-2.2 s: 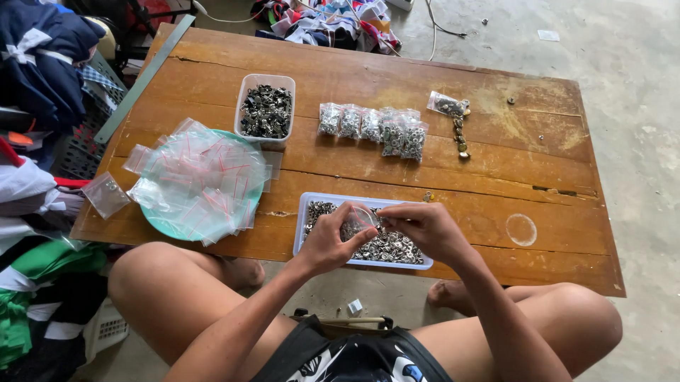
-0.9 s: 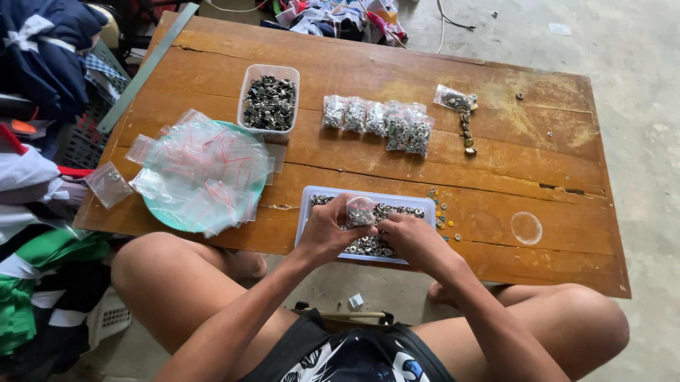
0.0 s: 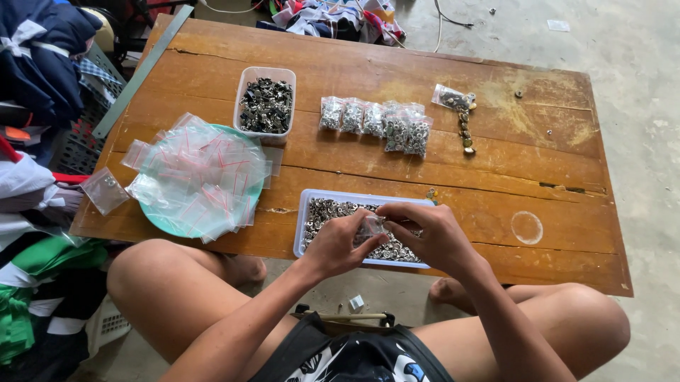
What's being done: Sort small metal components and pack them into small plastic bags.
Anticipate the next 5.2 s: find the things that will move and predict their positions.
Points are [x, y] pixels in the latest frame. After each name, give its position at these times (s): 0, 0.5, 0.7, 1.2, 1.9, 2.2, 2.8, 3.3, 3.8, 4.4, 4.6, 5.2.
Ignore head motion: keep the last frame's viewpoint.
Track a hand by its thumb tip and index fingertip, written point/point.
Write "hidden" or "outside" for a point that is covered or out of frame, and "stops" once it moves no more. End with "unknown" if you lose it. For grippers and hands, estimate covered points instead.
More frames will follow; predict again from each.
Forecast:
left hand: [385, 239]/[376, 225] [377, 225]/[374, 221] [377, 221]/[373, 216] [376, 223]/[370, 217] [381, 232]/[377, 221] [383, 238]/[380, 221] [379, 252]/[385, 226] [386, 244]/[383, 220] [380, 236]/[373, 223] [384, 245]/[380, 227] [385, 244]/[380, 228] [378, 253]/[383, 230]
right hand: [389, 226]/[378, 210] [404, 216]/[389, 203] [382, 239]/[373, 223] [392, 226]/[390, 222] [386, 223]/[378, 215] [381, 224]/[377, 220] [391, 217]/[383, 213] [387, 244]/[384, 239] [388, 235]/[389, 225] [389, 231]/[386, 224] [387, 234]/[383, 226] [387, 228]/[379, 223]

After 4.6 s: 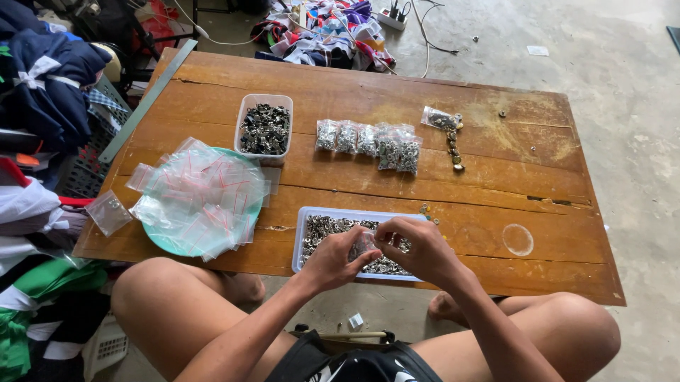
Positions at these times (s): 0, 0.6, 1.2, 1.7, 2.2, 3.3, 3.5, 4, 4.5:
left hand: [379, 256]/[373, 241] [372, 266]/[377, 243] [376, 265]/[376, 246] [376, 264]/[375, 242] [374, 253]/[370, 235] [369, 242]/[370, 236] [372, 243]/[371, 236] [372, 246]/[369, 238] [375, 251]/[372, 240]
right hand: [381, 246]/[376, 238] [380, 240]/[372, 235] [387, 233]/[375, 231] [383, 257]/[380, 252] [385, 252]/[380, 250] [386, 242]/[376, 235] [376, 255]/[374, 248] [387, 234]/[380, 228] [387, 226]/[378, 219]

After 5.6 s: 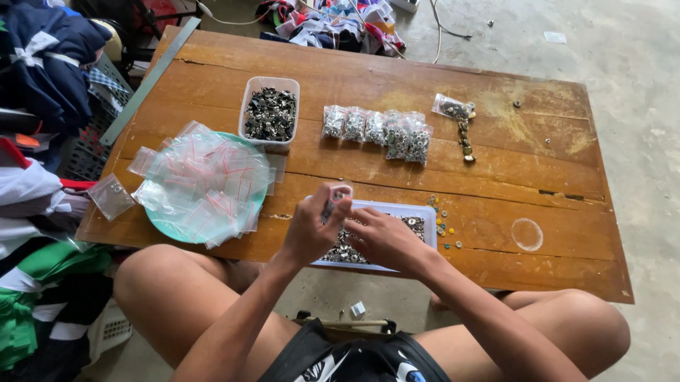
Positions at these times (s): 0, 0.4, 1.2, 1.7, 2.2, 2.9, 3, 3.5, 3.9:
small clear zip bag of metal parts: [337, 199] [332, 194] [322, 188] [324, 194] [332, 197] [353, 218] [357, 224] [371, 234] [370, 233]
left hand: [352, 204]/[352, 198] [345, 198]/[346, 190] [332, 190]/[335, 183] [335, 195]/[336, 187] [346, 200]/[348, 194] [367, 225]/[364, 217] [371, 229]/[369, 220] [381, 245]/[378, 225] [379, 239]/[379, 226]
right hand: [349, 240]/[340, 228] [341, 248]/[333, 238] [395, 236]/[396, 227] [322, 251]/[321, 240] [364, 242]/[364, 247] [398, 238]/[396, 236] [400, 235]/[395, 235] [396, 234]/[388, 222] [405, 227]/[396, 224]

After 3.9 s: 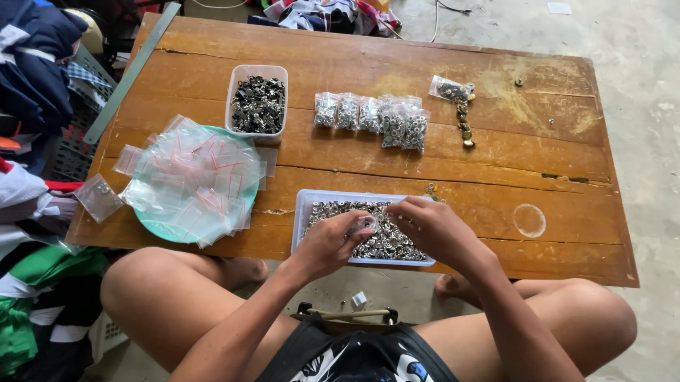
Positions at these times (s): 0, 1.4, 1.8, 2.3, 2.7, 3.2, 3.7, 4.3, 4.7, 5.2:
small clear zip bag of metal parts: [361, 226] [360, 224] [348, 217] [355, 226] [363, 230] [356, 227] [359, 226] [353, 223] [356, 229] [361, 231]
left hand: [370, 233]/[371, 218] [371, 242]/[368, 219] [369, 226]/[360, 214] [371, 233]/[364, 225] [375, 241]/[367, 225] [373, 237]/[365, 229] [372, 246]/[365, 225] [370, 229]/[370, 224] [374, 237]/[371, 223] [376, 241]/[372, 227]
right hand: [397, 219]/[388, 215] [399, 211]/[392, 203] [384, 231]/[379, 233] [393, 223]/[385, 219] [381, 222]/[373, 213] [385, 213]/[378, 205] [387, 234]/[384, 233] [392, 228]/[386, 229] [390, 224]/[382, 220] [376, 227]/[365, 218]

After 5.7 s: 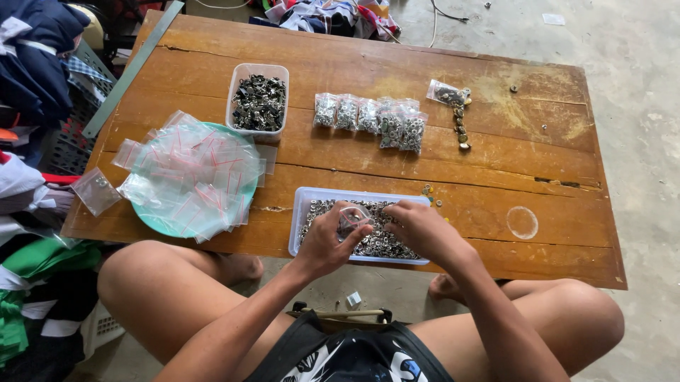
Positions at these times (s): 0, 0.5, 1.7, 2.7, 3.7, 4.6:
right hand: [389, 225]/[383, 214] [393, 226]/[387, 223] [393, 226]/[384, 215] [401, 218]/[391, 211] [360, 239]/[360, 210] [394, 220]/[386, 220]

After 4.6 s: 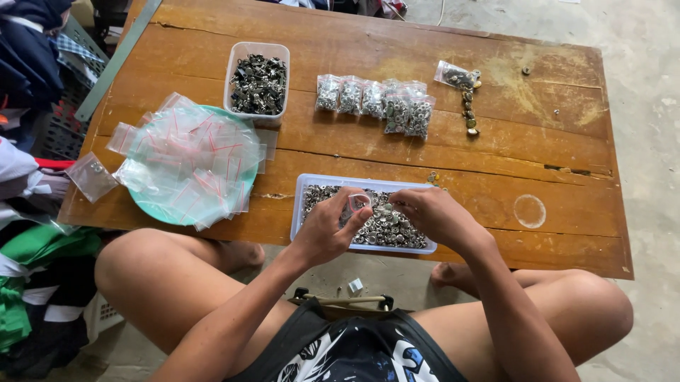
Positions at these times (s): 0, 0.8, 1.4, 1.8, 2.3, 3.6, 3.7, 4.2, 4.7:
small clear zip bag of metal parts: [355, 208] [364, 217] [365, 220] [357, 207] [359, 212] [359, 215] [359, 216] [362, 221] [359, 222]
left hand: [370, 211]/[367, 203] [376, 224]/[373, 211] [376, 223]/[380, 213] [369, 208]/[370, 200] [372, 215]/[371, 205] [371, 220]/[369, 206] [372, 221]/[370, 208] [377, 228]/[376, 212] [379, 228]/[369, 223]
right hand: [400, 208]/[392, 207] [410, 203]/[392, 194] [400, 202]/[387, 192] [364, 219]/[362, 213] [384, 211]/[377, 204] [393, 199]/[381, 191] [400, 196]/[385, 185] [380, 216]/[367, 212] [386, 218]/[366, 220]

